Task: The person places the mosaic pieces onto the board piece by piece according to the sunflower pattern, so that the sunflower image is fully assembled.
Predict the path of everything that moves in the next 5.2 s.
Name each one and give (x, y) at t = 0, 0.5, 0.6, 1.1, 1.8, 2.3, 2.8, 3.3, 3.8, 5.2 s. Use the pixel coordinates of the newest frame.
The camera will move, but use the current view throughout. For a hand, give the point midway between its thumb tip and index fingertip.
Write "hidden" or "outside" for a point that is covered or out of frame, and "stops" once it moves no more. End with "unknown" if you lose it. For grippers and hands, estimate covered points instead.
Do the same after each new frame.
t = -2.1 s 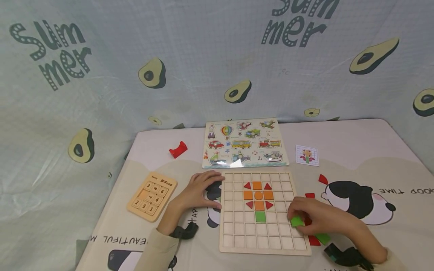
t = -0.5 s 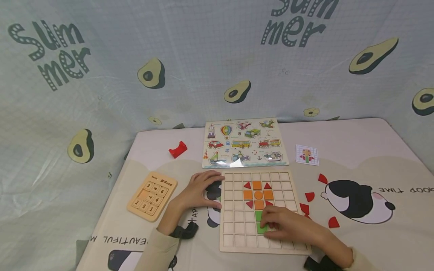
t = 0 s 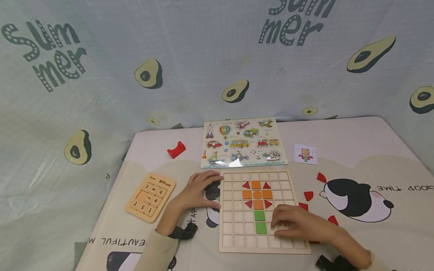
green square mosaic piece: (323, 239) (323, 239) (323, 239) (322, 234) (320, 233) (319, 231) (308, 230) (288, 235) (272, 237) (261, 241)
right hand: (269, 233) (293, 231) (300, 232) (315, 237) (313, 236) (313, 235) (302, 234) (283, 240) (266, 240) (259, 246)

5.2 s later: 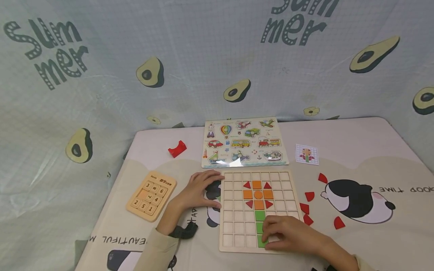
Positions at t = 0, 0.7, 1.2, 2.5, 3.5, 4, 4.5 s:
right hand: (260, 246) (274, 229) (290, 217) (302, 206) (303, 207) (301, 208) (289, 211)

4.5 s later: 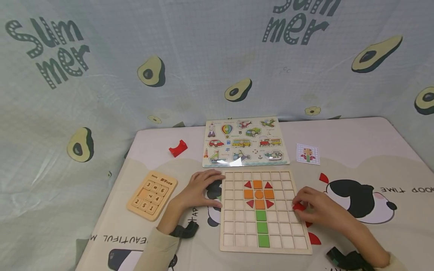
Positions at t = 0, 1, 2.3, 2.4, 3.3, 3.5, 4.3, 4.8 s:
red quarter-circle mosaic piece: (299, 207) (277, 218) (273, 221) (273, 221) (273, 218) stops
right hand: (289, 210) (273, 218) (267, 224) (266, 224) (267, 221) (268, 221) (287, 210) (302, 198)

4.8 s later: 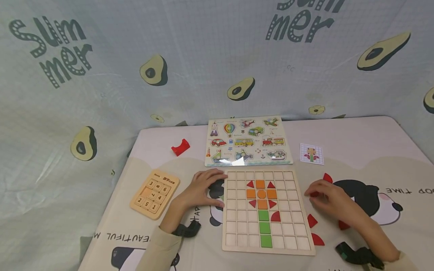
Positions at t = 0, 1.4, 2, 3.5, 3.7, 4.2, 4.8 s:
red quarter-circle mosaic piece: (314, 194) (313, 198) (301, 205) (286, 215) stops
right hand: (305, 199) (305, 199) (292, 207) (283, 219) (282, 219) (281, 219) (310, 196)

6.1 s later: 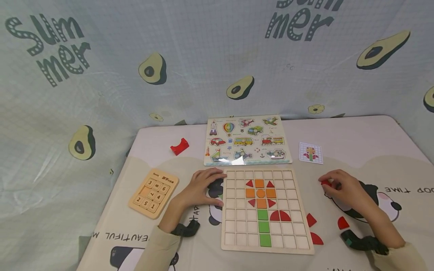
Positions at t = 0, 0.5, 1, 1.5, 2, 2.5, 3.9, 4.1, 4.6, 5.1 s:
red quarter-circle mosaic piece: (326, 182) (325, 187) (320, 193) (313, 197) (303, 205) (288, 220) (274, 228) stops
right hand: (319, 185) (317, 189) (313, 193) (306, 198) (294, 208) (278, 224) (272, 232) (272, 232) (273, 229) (292, 218)

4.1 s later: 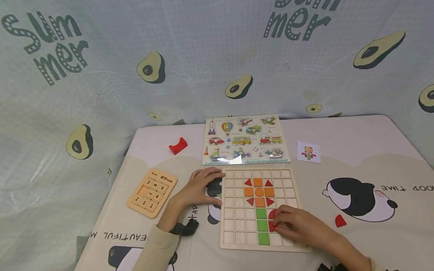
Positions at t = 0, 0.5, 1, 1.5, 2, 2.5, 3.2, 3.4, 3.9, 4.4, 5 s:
red quarter-circle mosaic piece: hidden hidden hidden (309, 219) (309, 217) (312, 214) (289, 214) (281, 215) (270, 219) (255, 217) (249, 213)
right hand: (271, 230) (272, 228) (290, 216) (303, 219) (304, 219) (306, 216) (282, 217) (274, 219) (264, 223) (251, 220) (247, 216)

